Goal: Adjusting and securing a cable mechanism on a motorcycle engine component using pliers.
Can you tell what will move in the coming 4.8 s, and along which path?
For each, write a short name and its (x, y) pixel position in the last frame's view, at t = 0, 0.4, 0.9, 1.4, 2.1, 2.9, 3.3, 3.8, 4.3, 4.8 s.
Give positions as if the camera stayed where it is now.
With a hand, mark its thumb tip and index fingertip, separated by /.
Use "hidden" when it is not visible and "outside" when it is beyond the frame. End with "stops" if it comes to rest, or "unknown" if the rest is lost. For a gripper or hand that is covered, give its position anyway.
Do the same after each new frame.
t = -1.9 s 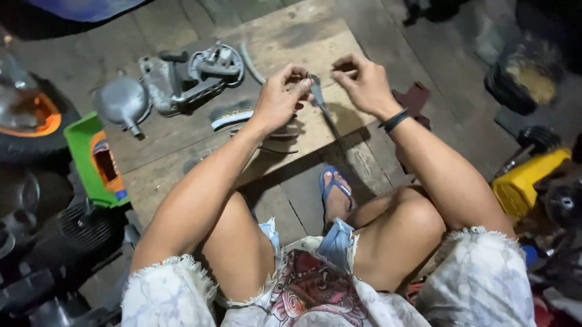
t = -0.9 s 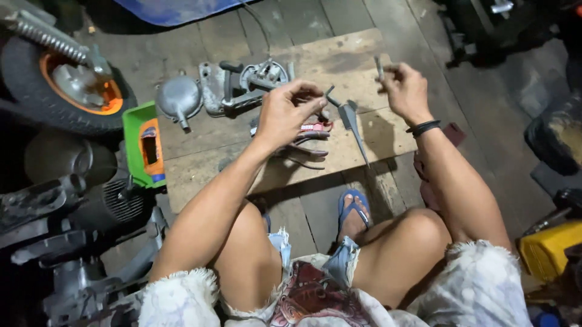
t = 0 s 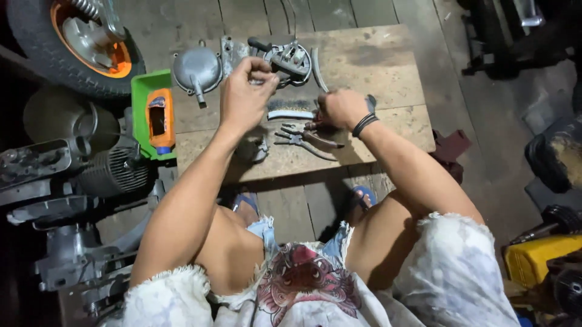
small thin metal bolt: hidden hidden hidden (375, 120) (290, 81) hidden hidden hidden hidden hidden
wire brush with white and red handle: (304, 114) (308, 114) (388, 82) (401, 119) stops
combination pliers with dark red handles: (311, 134) (311, 134) (311, 134) (311, 134) (316, 138) (457, 108) (452, 126) (441, 144) stops
thin-nosed gray pliers: (299, 142) (299, 142) (299, 142) (299, 142) (299, 142) (299, 142) (299, 142) (304, 143) (315, 125) (426, 123)
left hand: (275, 82)/(269, 72) (256, 76)/(251, 65) (325, 80)/(322, 72) (368, 122)/(371, 115) (282, 86)/(283, 76) (386, 100)/(385, 97) (374, 89)/(371, 90) (278, 72)/(277, 69) (267, 69)/(266, 63) (361, 86)/(361, 83)
right hand: (329, 108)/(333, 107) (333, 110)/(337, 114) (394, 105)/(407, 106) (400, 134)/(408, 140) (318, 141)/(311, 113) (430, 120)/(452, 115) (429, 126)/(451, 119) (311, 146)/(314, 131) (319, 134)/(330, 116) (422, 130)/(441, 125)

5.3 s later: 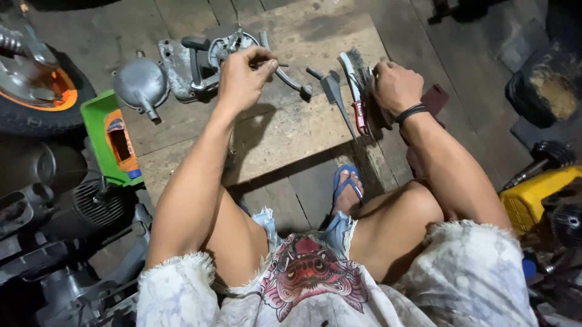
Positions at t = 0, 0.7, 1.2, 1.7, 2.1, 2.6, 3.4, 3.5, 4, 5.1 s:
small thin metal bolt: (281, 65) (216, 80) (228, 83) (231, 79) (246, 85) (256, 103) (237, 98) (234, 97) (238, 93) (238, 83)
small steel wire end brush: hidden (237, 82) (241, 89) (267, 75) (279, 77) (275, 83) (251, 95) (256, 90) (242, 94) (241, 91)
thin-nosed gray pliers: (371, 86) (342, 114) stops
left hand: (274, 65)/(274, 59) (215, 98)/(179, 74) (220, 86)/(189, 79) (220, 85)/(192, 77) (242, 93)/(230, 77) (254, 109)/(260, 104) (234, 103)/(235, 95) (236, 103)/(234, 95) (237, 101)/(235, 92) (237, 96)/(236, 86)
right hand: (373, 75)/(383, 71) (241, 90)/(244, 77) (249, 93)/(250, 88) (273, 79)/(274, 71) (260, 75)/(260, 73) (255, 85)/(258, 82) (267, 90)/(266, 87) (269, 89)/(267, 86) (256, 88)/(251, 89) (256, 88)/(250, 87)

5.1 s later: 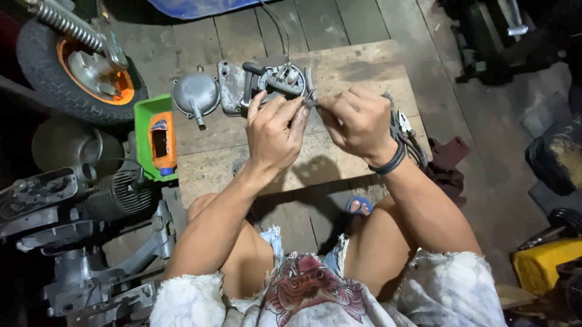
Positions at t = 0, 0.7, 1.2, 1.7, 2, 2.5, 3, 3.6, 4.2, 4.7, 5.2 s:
small steel wire end brush: (313, 104) (317, 104) (318, 109) (331, 108) (344, 80) (325, 91) (327, 92) (329, 94) (329, 92) (311, 108) (310, 109)
left hand: (306, 107)/(305, 99) (307, 108)/(305, 100) (308, 108)/(308, 101) (308, 111)/(306, 103) (304, 114)/(311, 104) (312, 110)/(319, 85) (317, 120)/(319, 88) (309, 114)/(314, 88) (307, 109)/(301, 104) (299, 106)/(292, 108) (296, 102)/(292, 103)
right hand: (326, 103)/(321, 102) (327, 106)/(322, 107) (322, 114)/(321, 113) (336, 105)/(332, 104) (350, 86)/(346, 84) (324, 102)/(330, 101) (323, 101)/(332, 100) (324, 102)/(332, 100) (322, 99)/(329, 99) (316, 112)/(320, 108) (322, 111)/(322, 113)

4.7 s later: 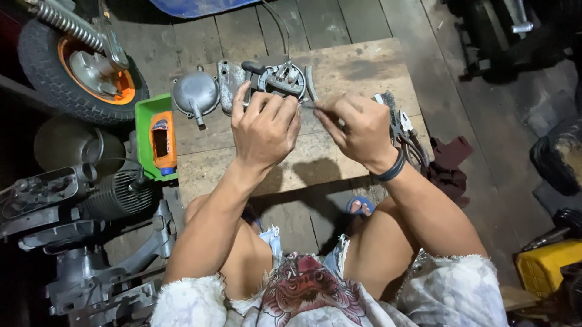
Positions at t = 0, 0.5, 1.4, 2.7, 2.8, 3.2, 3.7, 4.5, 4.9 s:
small steel wire end brush: (310, 105) (309, 107) (308, 103) (307, 116) (306, 116) (305, 112) (310, 104) (318, 94) (318, 102)
left hand: (298, 104)/(291, 106) (294, 100)/(290, 101) (298, 104)/(291, 102) (296, 98)/(292, 97) (295, 100)/(291, 99) (295, 99)/(291, 98) (297, 101)/(294, 100) (310, 113)/(303, 108) (306, 113)/(302, 105)
right hand: (315, 109)/(319, 106) (321, 109)/(321, 110) (322, 103)/(319, 107) (316, 110)/(317, 116) (327, 102)/(329, 108) (313, 109)/(314, 112) (313, 110)/(315, 114) (326, 100)/(325, 97) (324, 107)/(323, 101)

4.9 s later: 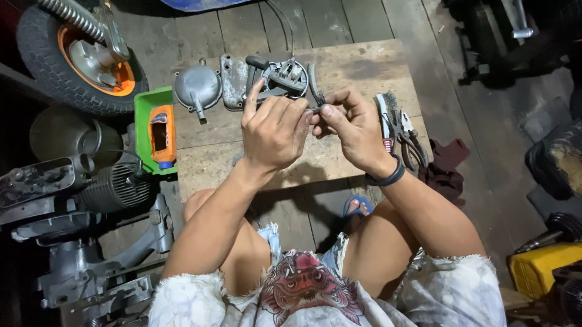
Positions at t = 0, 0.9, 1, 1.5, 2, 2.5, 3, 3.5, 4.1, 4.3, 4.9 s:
small steel wire end brush: (321, 101) (315, 108) (315, 108) (321, 108) (320, 110) (315, 115) (319, 107) (315, 112) (320, 108) (317, 112) (318, 106)
left hand: (310, 112)/(306, 104) (305, 115)/(309, 109) (298, 111)/(304, 107) (296, 103)/(298, 98) stops

